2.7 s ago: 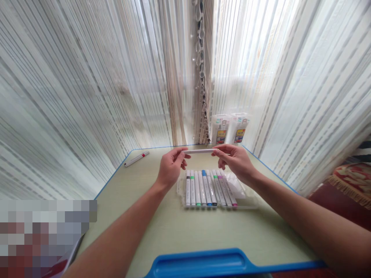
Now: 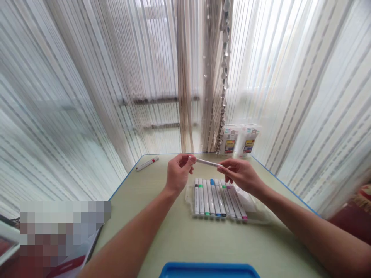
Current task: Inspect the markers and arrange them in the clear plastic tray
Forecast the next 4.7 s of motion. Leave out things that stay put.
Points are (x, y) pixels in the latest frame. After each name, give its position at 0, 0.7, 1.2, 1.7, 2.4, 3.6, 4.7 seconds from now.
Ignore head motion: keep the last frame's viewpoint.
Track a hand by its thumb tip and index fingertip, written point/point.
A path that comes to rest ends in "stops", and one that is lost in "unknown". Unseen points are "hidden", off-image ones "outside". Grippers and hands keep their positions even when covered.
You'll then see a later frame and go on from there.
white marker with lime-green end: (207, 163) (218, 176) (219, 176) (218, 175) (194, 160) (206, 166) (227, 170)
left hand: (196, 159)/(195, 160) (224, 185)/(223, 175) (225, 184)/(223, 173) (224, 184)/(222, 172) (194, 158)/(195, 162) (214, 168)/(212, 172) (214, 171)/(215, 170)
right hand: (218, 172)/(217, 171) (218, 176)/(216, 175) (216, 178)/(216, 179) (216, 179)/(216, 180) (218, 177)/(212, 175) (216, 178)/(213, 175) (221, 173)/(220, 151)

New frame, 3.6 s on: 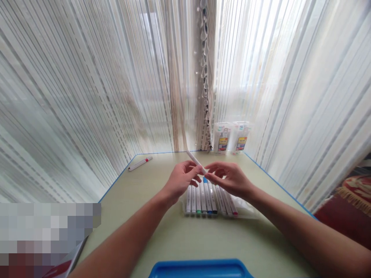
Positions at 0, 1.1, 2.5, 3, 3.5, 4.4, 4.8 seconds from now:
white marker with lime-green end: (197, 163) (217, 166) (233, 186) (232, 191) (233, 194) (234, 192) (235, 192)
left hand: (204, 165)/(202, 168) (204, 167)/(206, 166) (208, 178)/(211, 178) (208, 179)/(212, 180) (208, 180)/(212, 181) (246, 233)/(251, 224) (244, 231)/(248, 219)
right hand: (206, 175)/(204, 172) (212, 170)/(211, 148) (221, 170)/(223, 169) (220, 175)/(223, 172) (221, 174)/(225, 177) (222, 173)/(229, 180) (223, 172)/(230, 179)

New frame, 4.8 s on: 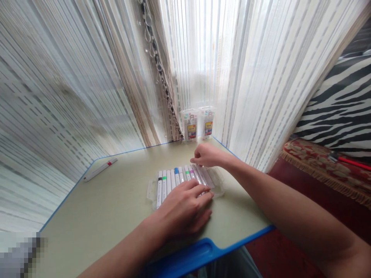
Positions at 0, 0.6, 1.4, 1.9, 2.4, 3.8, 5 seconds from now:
left hand: (212, 213)/(215, 200) (209, 206)/(215, 198) (205, 201)/(213, 196) stops

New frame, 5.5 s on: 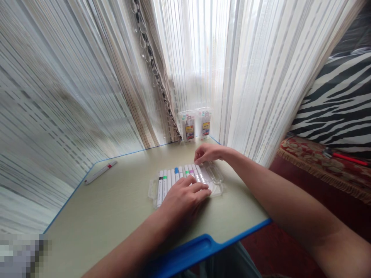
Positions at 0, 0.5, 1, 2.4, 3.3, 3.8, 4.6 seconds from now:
right hand: (196, 166)/(196, 164) (195, 164)/(197, 164) (195, 165)/(197, 164) (190, 162)/(190, 165) stops

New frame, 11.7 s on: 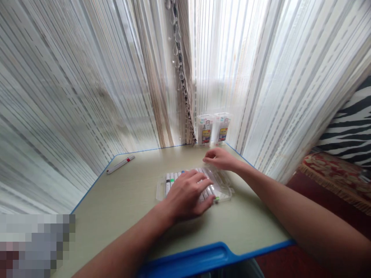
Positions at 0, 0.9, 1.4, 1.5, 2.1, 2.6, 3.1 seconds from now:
left hand: (212, 196)/(212, 186) (161, 161)/(160, 165) (160, 162)/(160, 165) (160, 163)/(160, 164) (158, 163)/(159, 164) (133, 163)/(132, 160) (136, 166)/(132, 163)

